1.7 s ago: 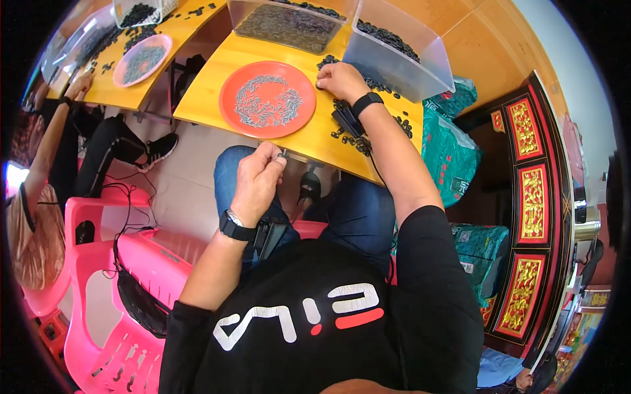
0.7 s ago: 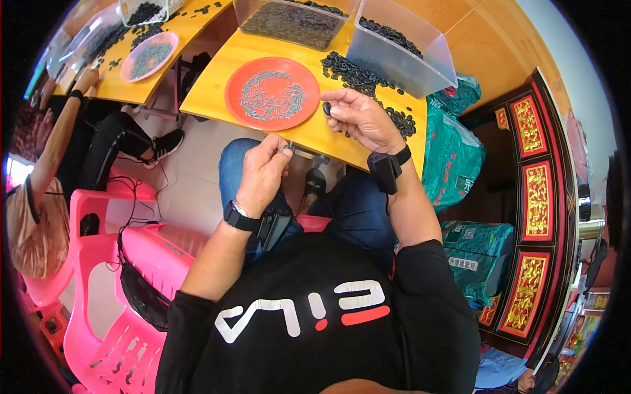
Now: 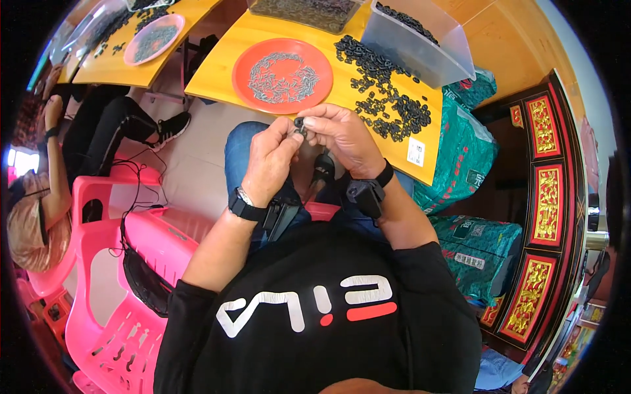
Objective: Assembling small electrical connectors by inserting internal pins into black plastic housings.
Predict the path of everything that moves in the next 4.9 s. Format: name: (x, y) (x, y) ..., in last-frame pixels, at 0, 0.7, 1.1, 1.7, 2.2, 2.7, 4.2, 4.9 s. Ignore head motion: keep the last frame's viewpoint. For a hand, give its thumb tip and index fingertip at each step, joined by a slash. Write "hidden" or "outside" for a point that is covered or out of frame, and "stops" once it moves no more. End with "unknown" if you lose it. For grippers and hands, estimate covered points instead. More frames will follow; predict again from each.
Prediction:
black connector base: (298, 131) (299, 133) (298, 132) (298, 130) (310, 132) (310, 138) hidden hidden
black oval connector housing: (300, 122) (302, 123) (300, 125) (300, 129) (311, 130) (310, 135) hidden hidden
left hand: (298, 138)/(297, 143) (297, 138)/(297, 144) (297, 136)/(297, 144) (296, 135)/(298, 143) (305, 141)/(303, 137) (308, 147)/(303, 132) (308, 144)/(306, 141) (306, 141)/(303, 140)
right hand: (310, 121)/(302, 116) (312, 122)/(308, 116) (310, 125)/(304, 118) (306, 137)/(301, 125) (316, 140)/(312, 124) (320, 146)/(309, 129) (359, 68)/(359, 66) (356, 73)/(359, 74)

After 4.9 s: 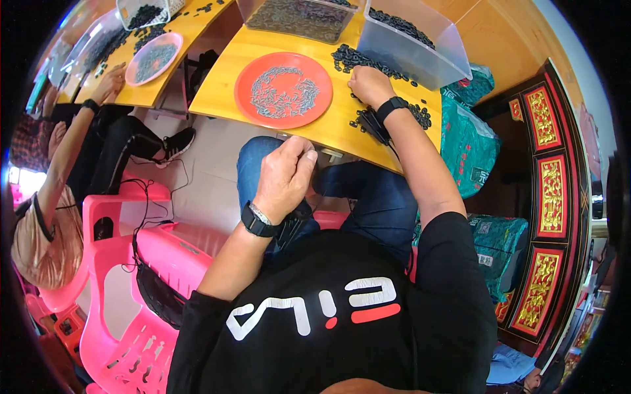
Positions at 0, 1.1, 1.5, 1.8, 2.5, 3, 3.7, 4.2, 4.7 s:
left hand: (310, 154)/(308, 153) (291, 140)/(298, 147) (294, 142)/(298, 152) (295, 143)/(300, 150) (295, 141)/(299, 149) (294, 140)/(299, 148) (293, 141)/(298, 149) (290, 140)/(294, 146) (296, 148)/(297, 150)
right hand: (355, 82)/(358, 82) (295, 101)/(293, 100) (287, 94)/(281, 89) (301, 84)/(298, 79) (286, 84)/(285, 84) (284, 86)/(288, 85) (282, 101)/(279, 97) (284, 88)/(286, 86) (322, 125)/(317, 125)

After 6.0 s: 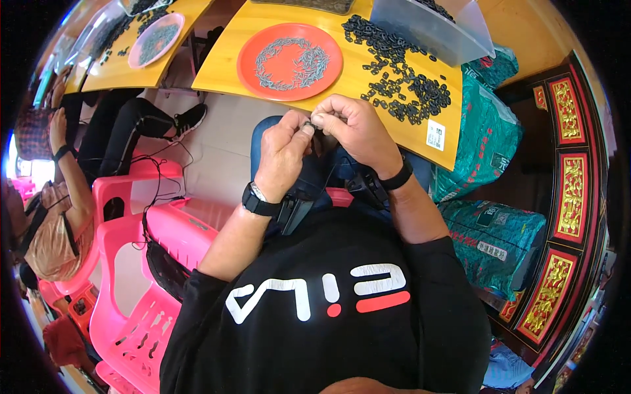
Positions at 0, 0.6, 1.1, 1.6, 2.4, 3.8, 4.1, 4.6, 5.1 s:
black oval connector housing: hidden hidden hidden hidden (401, 77) (326, 114) (319, 120) (318, 121) (313, 122)
right hand: (318, 120)/(318, 123) (316, 124)/(314, 127) (439, 99)/(442, 94) (407, 84)/(405, 79) (406, 76)/(403, 73) (334, 118)/(329, 112) (328, 121)/(323, 114) (328, 123)/(322, 116) (319, 132)/(313, 120)

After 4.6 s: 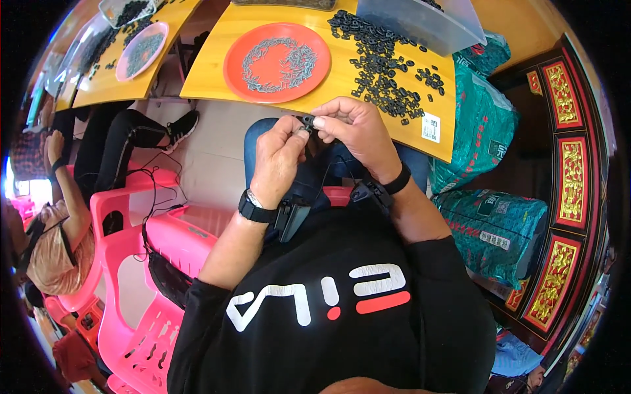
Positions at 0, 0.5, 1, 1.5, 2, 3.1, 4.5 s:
left hand: (304, 133)/(305, 141) (299, 129)/(301, 138) (304, 133)/(306, 134) (306, 135)/(301, 125) (304, 134)/(302, 129) (313, 133)/(309, 133) (294, 120)/(301, 127)
right hand: (319, 122)/(313, 116) (310, 132)/(304, 120) (316, 133)/(309, 117) (319, 133)/(305, 119) (315, 135)/(304, 124) (365, 64)/(362, 62) (298, 107)/(291, 108)

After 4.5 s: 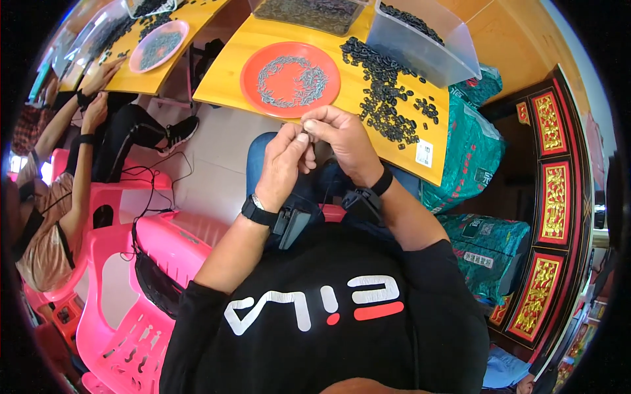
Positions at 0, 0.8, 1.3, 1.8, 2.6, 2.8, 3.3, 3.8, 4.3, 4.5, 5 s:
left hand: (305, 136)/(310, 143) (304, 138)/(303, 144) (299, 134)/(301, 140) (294, 130)/(297, 136) stops
right hand: (311, 124)/(304, 124) (312, 138)/(308, 135) (305, 74)/(306, 72) (300, 76)/(305, 76) (302, 90)/(303, 89) (304, 87)/(305, 85) (301, 91)/(304, 89) (296, 83)/(297, 83) (302, 73)/(302, 72) (292, 76)/(290, 74) (297, 72)/(297, 71)

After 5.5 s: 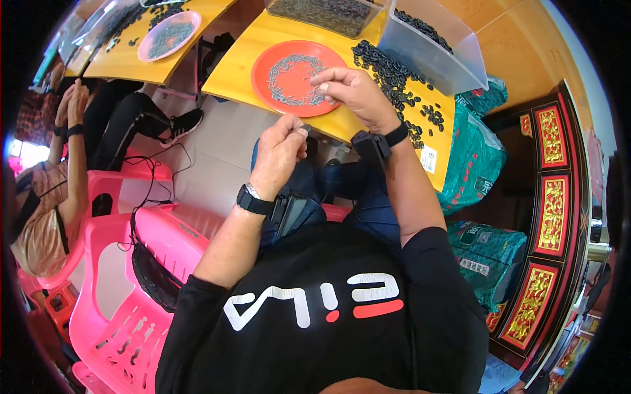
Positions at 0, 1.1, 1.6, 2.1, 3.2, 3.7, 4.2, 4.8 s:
black connector base: (306, 128) (319, 141) (321, 145) (322, 146) (317, 139) stops
small metal pin: (315, 89) (321, 136) (321, 141) (322, 142) hidden hidden hidden hidden
left hand: (302, 133)/(303, 137) (315, 143)/(314, 146) (316, 146)/(314, 145) (315, 147)/(314, 145) (310, 141)/(311, 144) (312, 139)/(313, 145) (319, 147)/(317, 153) (311, 142)/(312, 148)
right hand: (319, 89)/(313, 85) (328, 137)/(323, 138) (328, 140)/(327, 144) (331, 137)/(332, 143) (327, 144)/(321, 143) (322, 147)/(321, 150) (330, 142)/(327, 142) (336, 135)/(336, 130)

